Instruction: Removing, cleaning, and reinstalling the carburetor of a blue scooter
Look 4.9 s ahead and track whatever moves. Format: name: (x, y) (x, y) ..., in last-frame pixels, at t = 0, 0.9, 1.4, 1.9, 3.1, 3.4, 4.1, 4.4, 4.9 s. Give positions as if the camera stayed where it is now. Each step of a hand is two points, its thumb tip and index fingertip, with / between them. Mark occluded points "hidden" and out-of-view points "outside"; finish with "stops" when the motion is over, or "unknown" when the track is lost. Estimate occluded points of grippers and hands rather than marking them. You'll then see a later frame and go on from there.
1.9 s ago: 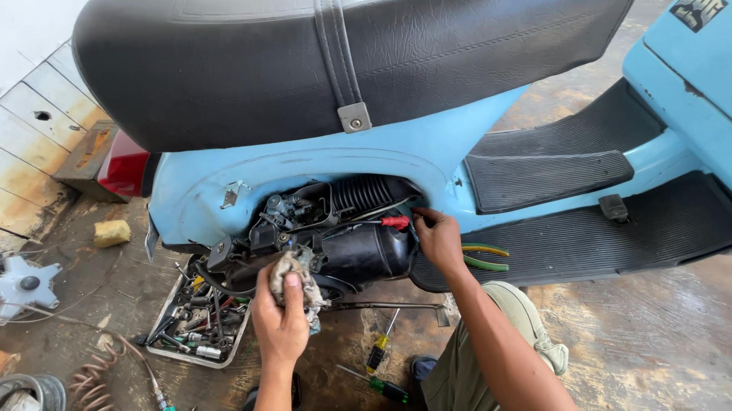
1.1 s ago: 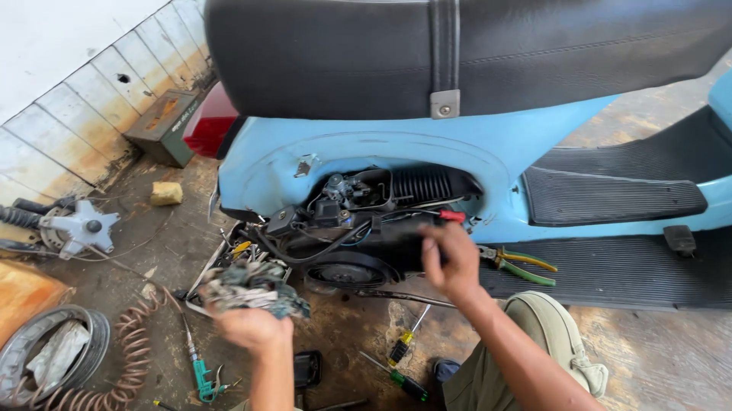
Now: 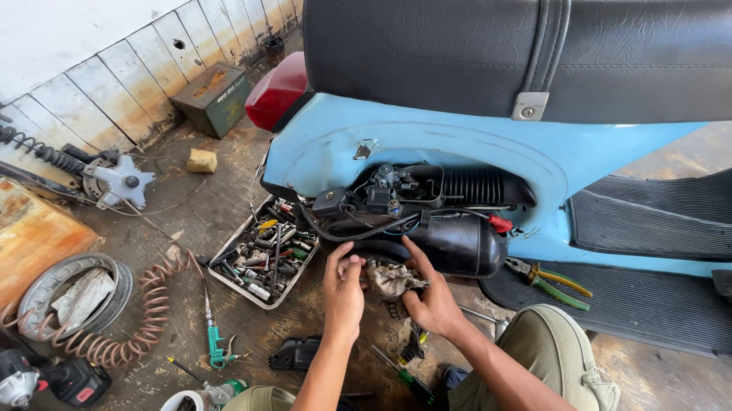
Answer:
dirty crumpled rag: (391, 281) (415, 275) (434, 261) (435, 261) (392, 285) (391, 273) (366, 252) (348, 244) (355, 247)
left hand: (356, 259)/(355, 246) (345, 229)/(353, 236) (344, 229)/(351, 236) (345, 228)/(354, 236) (357, 243)/(363, 230) (354, 237)/(360, 221) (324, 241)/(333, 231) (282, 247)/(294, 240) (291, 259)/(301, 252)
right hand: (414, 296)/(404, 238) (436, 268)/(427, 232) (453, 233)/(454, 223) (459, 234)/(457, 221) (397, 279)/(410, 278) (399, 271)/(412, 271) (379, 258)/(373, 230) (357, 249)/(356, 222) (368, 247)/(366, 223)

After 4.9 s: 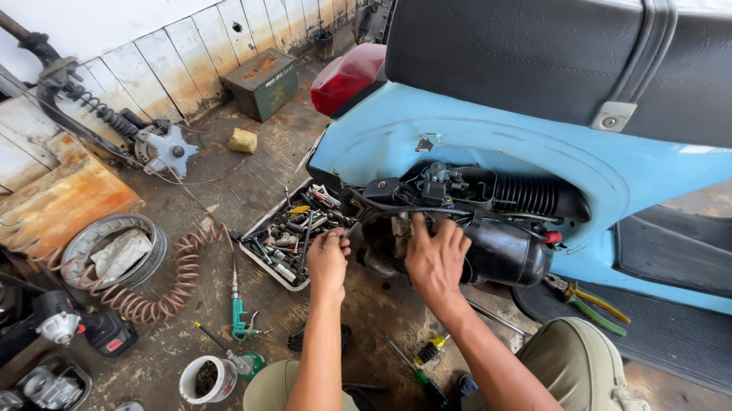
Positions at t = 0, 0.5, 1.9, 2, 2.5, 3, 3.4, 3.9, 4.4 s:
dirty crumpled rag: (400, 234) (384, 231) (364, 230) (363, 232) (353, 286) (365, 282) (382, 297) (406, 297) (411, 291)
left hand: (334, 237)/(344, 233) (393, 227)/(391, 224) (365, 234)/(366, 213) (363, 235)/(363, 217) (340, 249)/(341, 257) (373, 267)/(355, 262) (371, 269)/(374, 289) (400, 265)/(399, 280) (404, 269)/(393, 287)
right hand: (413, 236)/(416, 212) (392, 240)/(391, 217) (432, 259)/(415, 227) (432, 259)/(415, 227) (425, 297)/(410, 276) (357, 321)/(352, 290) (377, 346)/(384, 332) (397, 316)/(409, 292) (405, 315)/(411, 290)

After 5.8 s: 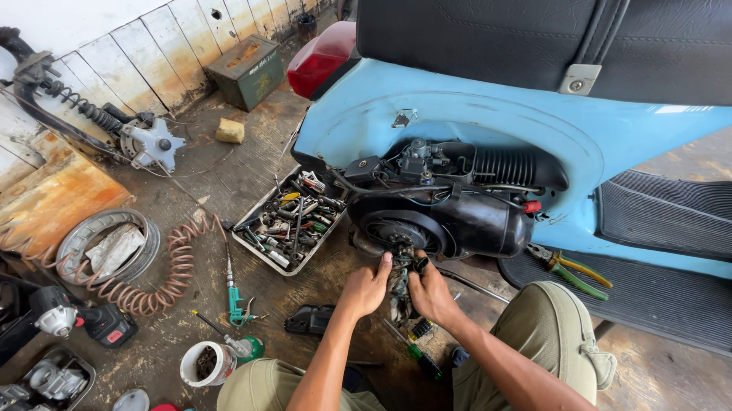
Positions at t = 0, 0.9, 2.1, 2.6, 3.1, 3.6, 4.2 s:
dirty crumpled rag: (401, 272) (424, 274) (452, 260) (466, 262) (503, 266) (513, 253) (517, 253)
left hand: (393, 254)/(385, 288) (377, 222)/(362, 203) (408, 173)/(406, 151) (475, 190)/(474, 172) (511, 214)/(509, 208) (497, 214)/(496, 205) (500, 213)/(506, 208)
right hand: (408, 276)/(404, 253) (426, 274)/(422, 255) (461, 257)/(459, 242) (478, 263)/(471, 255) (525, 259)/(518, 246) (516, 225)/(513, 211) (518, 219)/(518, 214)

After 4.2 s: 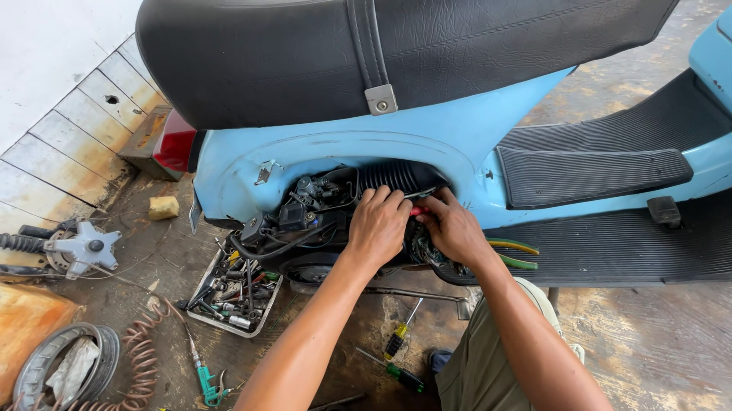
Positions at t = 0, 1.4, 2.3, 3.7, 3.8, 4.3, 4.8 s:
dirty crumpled rag: (430, 249) (418, 252) (409, 257) (394, 260) (393, 260) (345, 288) (359, 302)
left hand: (400, 217)/(402, 211) (385, 208)/(383, 200) (274, 265)/(263, 258) (264, 260)/(259, 258) (269, 261)/(260, 257) (304, 279)/(360, 266) (331, 302)/(358, 321)
right hand: (421, 216)/(420, 211) (406, 219)/(401, 202) (399, 219)/(388, 199) (390, 228)/(387, 209) (390, 226)/(388, 211) (332, 308)/(332, 272) (358, 265)/(365, 283)

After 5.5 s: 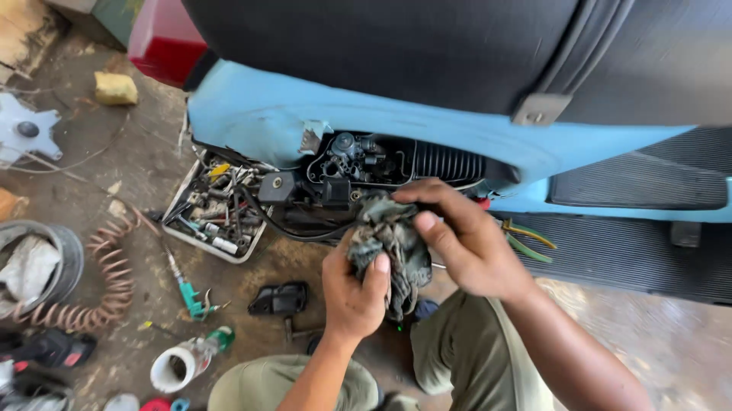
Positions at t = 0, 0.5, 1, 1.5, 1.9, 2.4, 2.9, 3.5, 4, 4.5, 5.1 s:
dirty crumpled rag: (391, 245) (580, 101) (514, 140) (589, 2) (527, 61) (546, 38) (552, 24) (546, 32) (540, 55) (523, 80) (520, 78)
left hand: (383, 259)/(387, 250) (658, 45)/(549, 102) (545, 121)/(483, 155) outside/(518, 20) (549, 43)/(472, 79) (586, 11)/(496, 57) (585, 7)/(505, 46) (578, 6)/(491, 51) (570, 21)/(478, 66) (549, 53)/(466, 86) (547, 59)/(464, 93)
right hand: (422, 222)/(398, 203) (678, 82)/(652, 58) (670, 96)/outside (636, 116)/(612, 23) (638, 112)/(605, 30) (666, 103)/(616, 15) (667, 96)/outside (668, 94)/outside (678, 93)/outside (691, 90)/outside (694, 89)/outside

